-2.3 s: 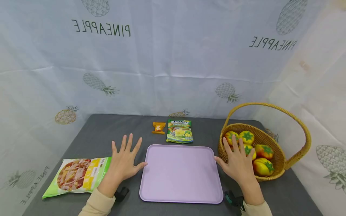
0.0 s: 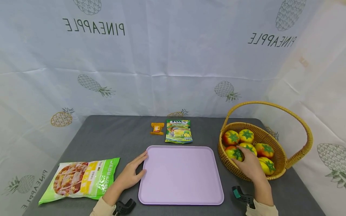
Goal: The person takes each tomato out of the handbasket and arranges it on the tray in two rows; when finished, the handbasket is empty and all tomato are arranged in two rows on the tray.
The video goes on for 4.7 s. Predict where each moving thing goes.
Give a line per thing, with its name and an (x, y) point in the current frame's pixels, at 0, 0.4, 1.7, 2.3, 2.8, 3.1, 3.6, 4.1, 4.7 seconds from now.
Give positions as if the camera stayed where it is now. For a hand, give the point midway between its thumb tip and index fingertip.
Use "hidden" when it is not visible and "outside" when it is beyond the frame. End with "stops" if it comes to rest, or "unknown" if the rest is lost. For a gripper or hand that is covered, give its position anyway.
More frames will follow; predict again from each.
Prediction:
yellow-red tomato: (234, 154) (235, 153) (229, 148) (215, 149) (204, 152) (196, 155) (181, 156) (172, 153) (164, 151)
right hand: (236, 155) (236, 153) (231, 147) (215, 149) (203, 153) (195, 155) (180, 156) (169, 153) (161, 151)

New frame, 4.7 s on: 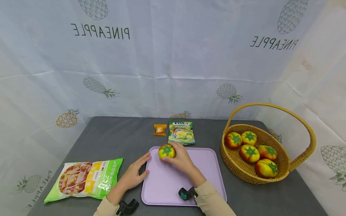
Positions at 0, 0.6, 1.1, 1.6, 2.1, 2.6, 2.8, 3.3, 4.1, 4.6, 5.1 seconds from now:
right hand: (164, 152) (163, 150) (163, 150) (163, 150) (174, 148) (199, 144) (209, 143) (236, 140) (252, 146) (251, 149) (250, 151)

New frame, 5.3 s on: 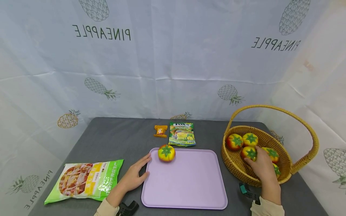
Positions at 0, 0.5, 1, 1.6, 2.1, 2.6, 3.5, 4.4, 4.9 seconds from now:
yellow-red tomato: (249, 154) (249, 154) (248, 154) (246, 152) (242, 149) (231, 147) (209, 149) (184, 153) (182, 152)
right hand: (253, 154) (254, 155) (253, 156) (249, 151) (243, 147) (232, 146) (209, 150) (183, 153) (180, 152)

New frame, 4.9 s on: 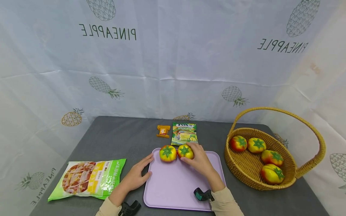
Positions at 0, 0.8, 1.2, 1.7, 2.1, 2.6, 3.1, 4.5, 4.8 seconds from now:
right hand: (183, 152) (185, 154) (193, 153) (216, 151) (241, 155) (265, 161) (273, 164) (272, 172) (269, 170)

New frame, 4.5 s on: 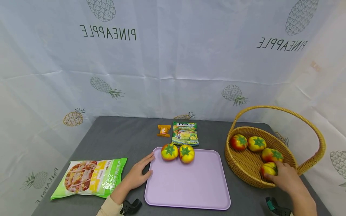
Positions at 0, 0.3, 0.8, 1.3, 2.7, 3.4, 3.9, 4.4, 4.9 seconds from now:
yellow-red tomato: (269, 171) (268, 171) (263, 165) (252, 157) (216, 152) (206, 156) (204, 156) stops
right hand: (272, 170) (270, 168) (264, 161) (253, 155) (215, 152) (204, 156) (202, 155) stops

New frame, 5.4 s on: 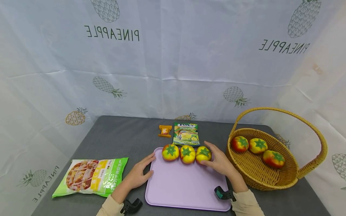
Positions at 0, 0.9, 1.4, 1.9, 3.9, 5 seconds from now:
right hand: (203, 153) (221, 145) (242, 136) (248, 135) (242, 145) (241, 143)

